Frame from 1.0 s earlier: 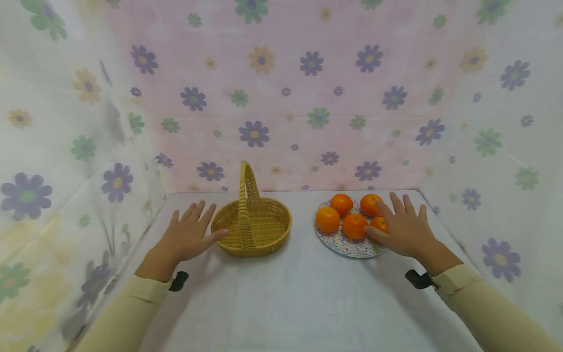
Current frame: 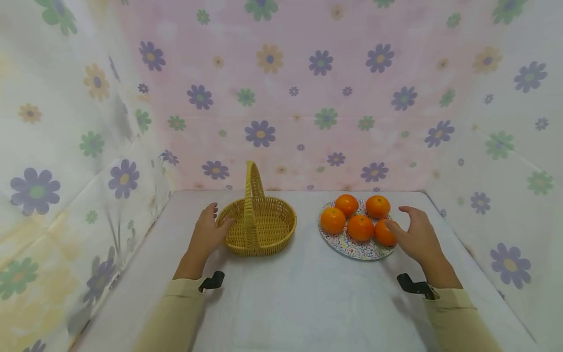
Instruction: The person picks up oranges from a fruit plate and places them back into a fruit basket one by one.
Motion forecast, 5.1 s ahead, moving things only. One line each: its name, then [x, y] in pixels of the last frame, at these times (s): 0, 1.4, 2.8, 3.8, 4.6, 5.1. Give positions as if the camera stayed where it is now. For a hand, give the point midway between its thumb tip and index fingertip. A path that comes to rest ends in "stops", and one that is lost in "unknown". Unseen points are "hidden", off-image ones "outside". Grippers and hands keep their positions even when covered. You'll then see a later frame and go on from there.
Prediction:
orange: [386, 233] [387, 232] [393, 217] [351, 199] [319, 207] [304, 214]
left hand: [218, 210] [213, 219] [211, 221] [212, 221] [216, 221] [218, 221]
right hand: [386, 214] [379, 222] [384, 212] [345, 193] [314, 203] [298, 210]

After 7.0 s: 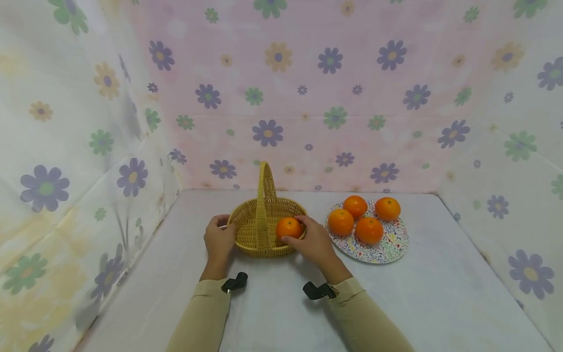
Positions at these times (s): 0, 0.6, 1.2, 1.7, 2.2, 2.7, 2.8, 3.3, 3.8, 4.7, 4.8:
right hand: [283, 228] [283, 228] [283, 228] [284, 227] [289, 224] [308, 214] [312, 212] [325, 210] [330, 213] stops

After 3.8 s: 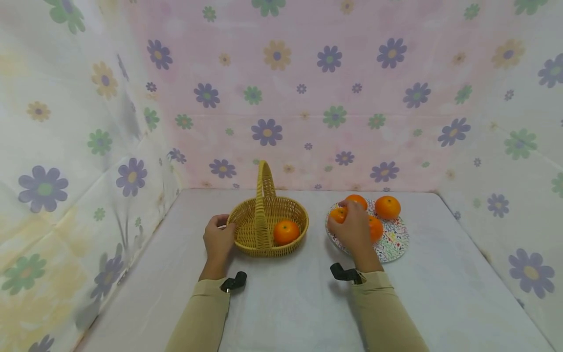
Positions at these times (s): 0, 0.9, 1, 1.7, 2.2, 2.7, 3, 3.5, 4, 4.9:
orange: [340, 219] [334, 221] [334, 221] [331, 219] [328, 214] [326, 211] [320, 212] [309, 216] [305, 216] [294, 221]
right hand: [330, 212] [327, 214] [327, 214] [324, 215] [322, 209] [319, 206] [313, 205] [302, 210] [296, 212] [286, 217]

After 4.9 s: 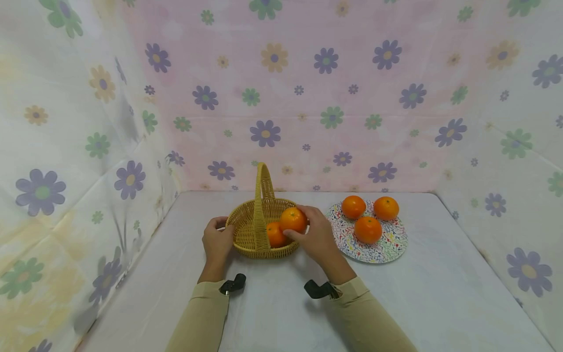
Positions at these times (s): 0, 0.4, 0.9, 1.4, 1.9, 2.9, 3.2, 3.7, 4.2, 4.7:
orange: [293, 222] [289, 225] [285, 228] [285, 231] [284, 231] stops
right hand: [285, 218] [281, 222] [278, 225] [277, 228] stops

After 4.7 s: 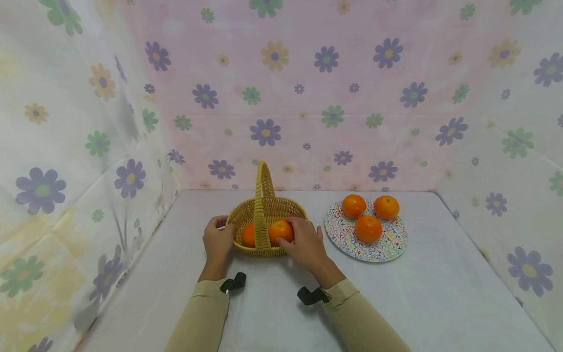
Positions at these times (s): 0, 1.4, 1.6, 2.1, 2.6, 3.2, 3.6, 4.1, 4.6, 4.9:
orange: [368, 229] [368, 229] [368, 229] [368, 229] [367, 228] [367, 229] [368, 229] [366, 226] [360, 221] [359, 217]
right hand: [276, 229] [334, 204] [345, 204] [356, 213] [356, 219] [359, 223] [361, 226] [360, 222] [355, 217] [354, 214]

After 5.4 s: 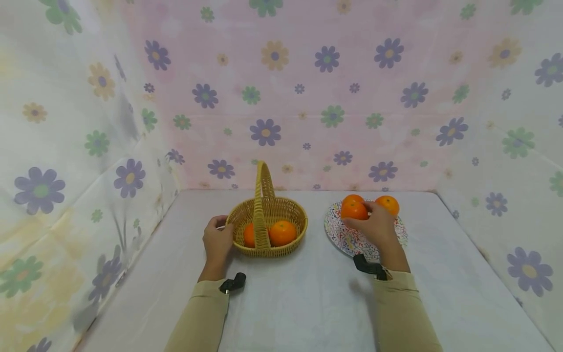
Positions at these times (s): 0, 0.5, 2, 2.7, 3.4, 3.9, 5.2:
orange: [354, 215] [344, 212] [313, 211] [307, 214] [302, 218] [300, 220] [297, 219]
right hand: [348, 211] [338, 207] [307, 209] [301, 211] [297, 215] stops

